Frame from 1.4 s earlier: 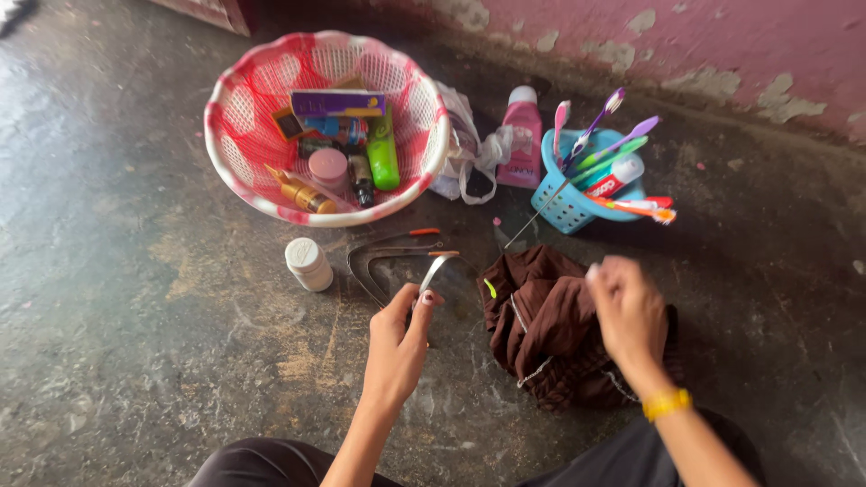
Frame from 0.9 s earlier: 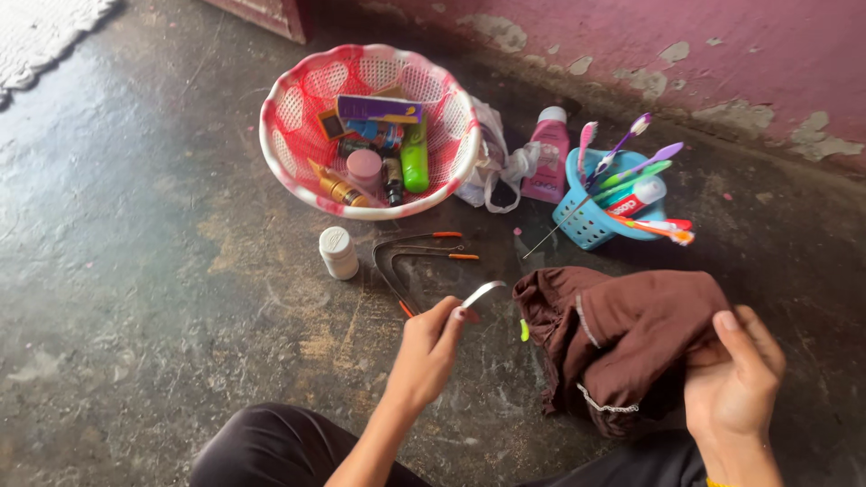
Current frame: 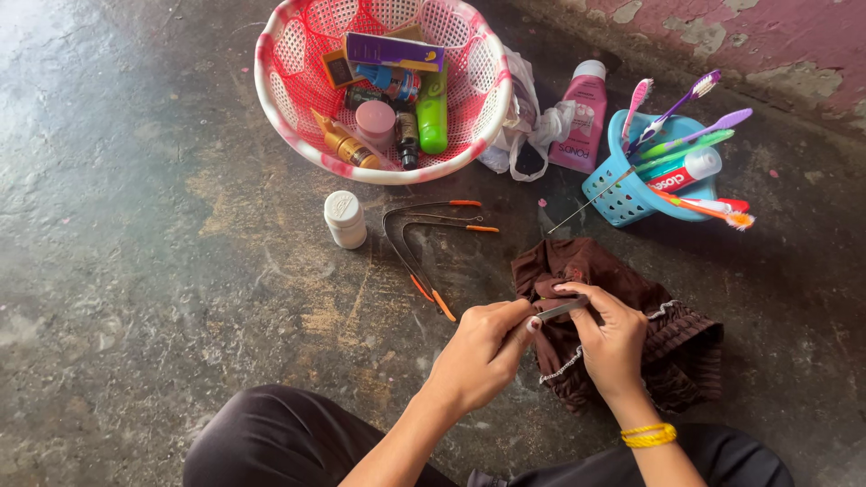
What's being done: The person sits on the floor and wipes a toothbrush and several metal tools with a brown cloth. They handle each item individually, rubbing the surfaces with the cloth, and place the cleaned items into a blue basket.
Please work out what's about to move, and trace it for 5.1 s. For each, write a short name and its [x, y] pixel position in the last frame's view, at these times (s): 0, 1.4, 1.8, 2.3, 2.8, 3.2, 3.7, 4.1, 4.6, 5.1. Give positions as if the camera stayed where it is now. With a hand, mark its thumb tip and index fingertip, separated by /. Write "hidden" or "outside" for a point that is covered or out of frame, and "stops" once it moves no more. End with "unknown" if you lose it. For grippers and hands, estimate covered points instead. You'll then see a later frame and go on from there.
metal tongue scraper with green tips: [571, 304] [558, 308] [559, 312] [576, 321] [570, 318] [580, 323] [623, 364] [555, 254] [549, 275] [556, 287]
brown cloth: [616, 322] [589, 326] [591, 323] [599, 322] [594, 324] [596, 322] [592, 315] [600, 316] [600, 327] [598, 328]
left hand: [534, 324]/[522, 330] [525, 327]/[528, 330] [520, 325]/[525, 323] [535, 344]/[536, 346] [519, 347]/[534, 344] [522, 355]/[536, 347] [547, 397]/[567, 381] [508, 327]/[520, 308] [508, 337]/[514, 322] [509, 322]/[513, 291]
right hand: [570, 299]/[562, 283] [576, 304]/[568, 285] [583, 308]/[578, 284] [576, 303]/[569, 284] [570, 297]/[567, 274] [574, 297]/[573, 276] [577, 283]/[591, 289] [601, 300]/[596, 288] [555, 338]/[551, 314] [559, 338]/[552, 319]

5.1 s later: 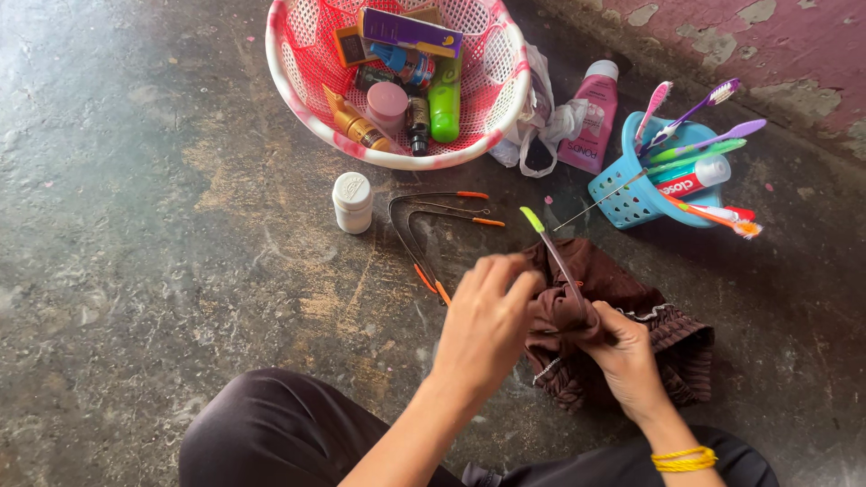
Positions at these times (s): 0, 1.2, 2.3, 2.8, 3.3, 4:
metal tongue scraper with green tips: [571, 281] [533, 270] [556, 271] [566, 270] [584, 277] [577, 266]
left hand: [530, 312]/[536, 281] [466, 288]/[469, 285] [525, 297]/[517, 292] [530, 297]/[521, 295] [546, 311]/[536, 307] [532, 305]/[523, 300]
right hand: [571, 332]/[565, 313] [685, 313]/[675, 300] [578, 275]/[582, 275] [586, 280]/[588, 279] [599, 293]/[600, 295] [598, 283]/[601, 280]

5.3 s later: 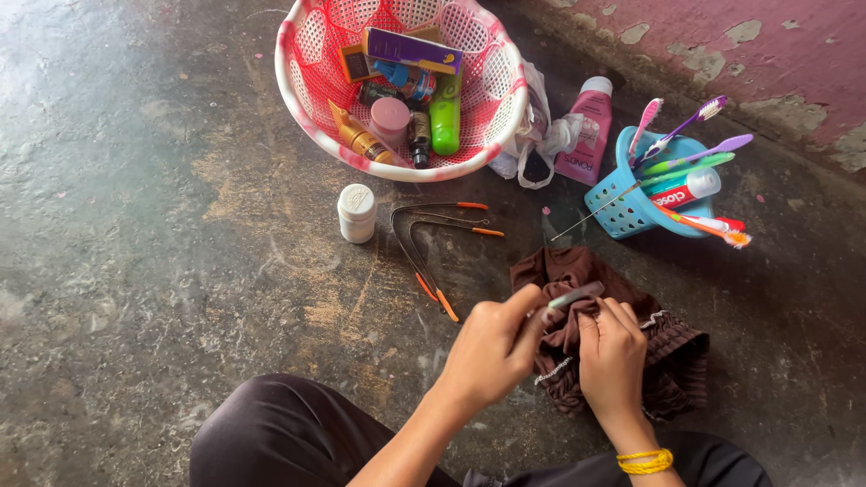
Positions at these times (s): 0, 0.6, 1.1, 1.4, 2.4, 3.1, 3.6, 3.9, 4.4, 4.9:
metal tongue scraper with green tips: [586, 289] [560, 242] [560, 248] [544, 242] [536, 230] [550, 258] [567, 288] [587, 300] [590, 298] [547, 225]
brown cloth: [606, 331] [655, 341] [597, 333] [594, 334] [590, 334] [612, 327] [608, 318] [613, 318] [613, 317] [599, 313]
left hand: [543, 313]/[538, 316] [514, 282]/[508, 290] [516, 285]/[510, 297] [505, 274]/[503, 289] [497, 269]/[492, 282] [512, 291]/[503, 298] [532, 313]/[527, 309] [554, 335]/[548, 327] [551, 336]/[550, 328] [505, 290]/[512, 277]
right hand: [582, 307]/[579, 310] [764, 332]/[748, 348] [571, 297]/[573, 291] [577, 309]/[576, 298] [602, 307]/[596, 290] [631, 289]/[631, 267] [575, 287]/[579, 269] [571, 283]/[569, 271] [580, 289]/[577, 272] [609, 320]/[602, 304]

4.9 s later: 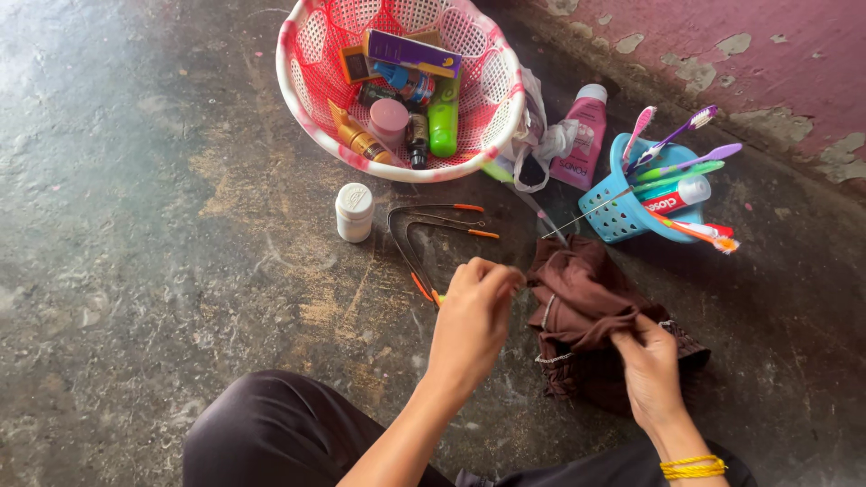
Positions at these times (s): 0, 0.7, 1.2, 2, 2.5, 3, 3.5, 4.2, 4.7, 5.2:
metal tongue scraper with green tips: [552, 230] [560, 280] [539, 303] [533, 251] [630, 246] [726, 241] [761, 191] [636, 175] [625, 188] [621, 197]
left hand: [509, 293]/[516, 280] [528, 311]/[548, 271] [513, 308]/[516, 297] [488, 273]/[480, 272] [547, 248]/[543, 234] [641, 238]/[653, 216] [595, 250]/[618, 188] [512, 248]/[515, 201] [506, 238]/[504, 198] [478, 253]/[471, 230]
right hand: [610, 325]/[604, 309] [560, 338]/[556, 324] [542, 356]/[534, 340] [673, 326]/[677, 306] [654, 310]/[633, 283] [643, 320]/[627, 312] [683, 238]/[679, 237] [594, 205]/[595, 209] [572, 212]/[576, 211] [573, 263]/[587, 246]

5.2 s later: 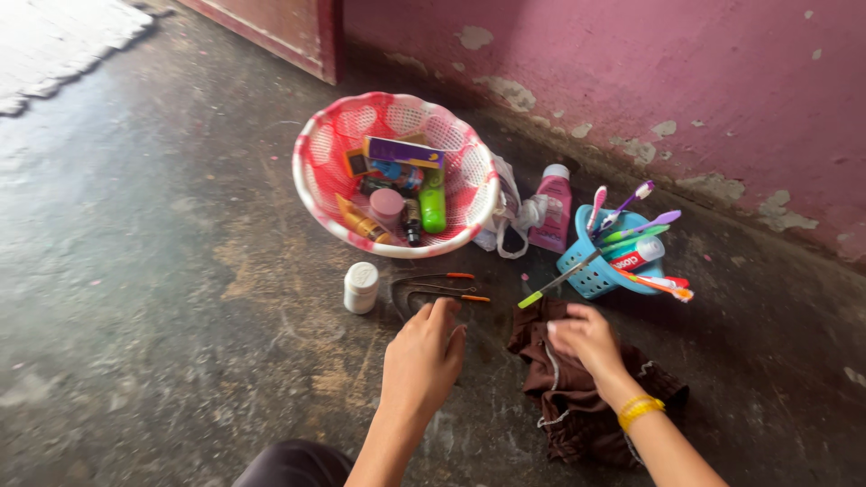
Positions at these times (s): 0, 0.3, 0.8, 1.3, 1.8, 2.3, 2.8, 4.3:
metal tongue scraper with orange tips: [410, 294] [410, 294] [410, 294] [426, 292] [478, 312] [471, 284] [477, 284] [526, 322]
brown cloth: [589, 386] [589, 386] [589, 386] [589, 386] [589, 386] [589, 386] [589, 386] [611, 379]
left hand: [460, 329]/[452, 309] [432, 351]/[423, 340] [385, 325]/[380, 319] [390, 326]/[386, 318] [464, 347]/[467, 351] [456, 331]/[460, 340] [459, 332]/[461, 340] [502, 357]/[503, 360]
right hand: [554, 327]/[566, 309] [544, 361]/[551, 342] [446, 366]/[449, 354] [458, 376]/[457, 365] [529, 423]/[519, 416] [627, 302]/[634, 279] [601, 272]/[611, 267] [651, 365]/[641, 328]

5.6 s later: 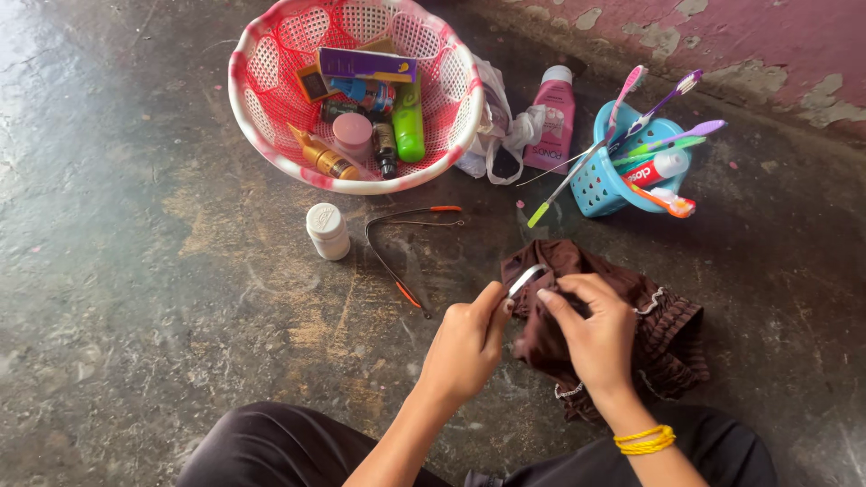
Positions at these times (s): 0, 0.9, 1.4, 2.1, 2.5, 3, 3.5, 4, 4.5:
metal tongue scraper with orange tips: [534, 271] [532, 285] [548, 296] [552, 307] [555, 296] [553, 303] [583, 329] [562, 304] [587, 320]
brown cloth: [602, 325] [591, 321] [590, 316] [582, 318] [588, 321] [580, 320] stops
left hand: [508, 304]/[498, 310] [510, 314]/[515, 320] [521, 332]/[522, 331] [526, 338]/[541, 311] [526, 339]/[536, 326] [523, 333]/[524, 328] [533, 376]/[544, 338] [530, 354]/[531, 341] [541, 371]/[548, 329]
right hand: [543, 293]/[554, 285] [532, 306]/[539, 295] [533, 308]/[537, 293] [539, 296]/[550, 291] [540, 289]/[553, 284] [562, 297]/[574, 292] [535, 297]/[545, 292] [558, 298]/[564, 292] [530, 299]/[534, 293]

